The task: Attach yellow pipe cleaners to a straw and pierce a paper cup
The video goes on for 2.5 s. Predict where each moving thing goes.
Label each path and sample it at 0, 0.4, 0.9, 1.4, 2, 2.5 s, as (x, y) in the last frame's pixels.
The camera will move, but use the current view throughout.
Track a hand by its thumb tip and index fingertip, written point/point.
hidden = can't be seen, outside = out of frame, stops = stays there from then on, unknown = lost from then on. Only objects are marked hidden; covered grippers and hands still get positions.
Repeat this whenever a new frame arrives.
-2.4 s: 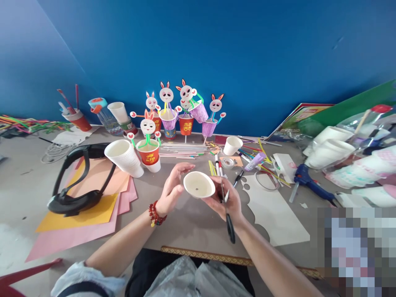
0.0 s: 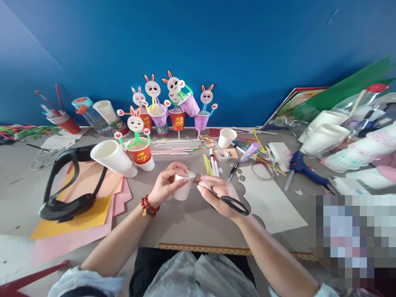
white paper cup: (183, 185) (185, 181) (187, 181) (187, 181) (184, 172) (184, 174)
black-handled scissors: (220, 199) (219, 196) stops
right hand: (200, 186)/(198, 195) (201, 185)/(198, 194) (201, 184)/(199, 194) (201, 184)/(200, 195) (202, 178)/(194, 186) (198, 184)/(193, 189)

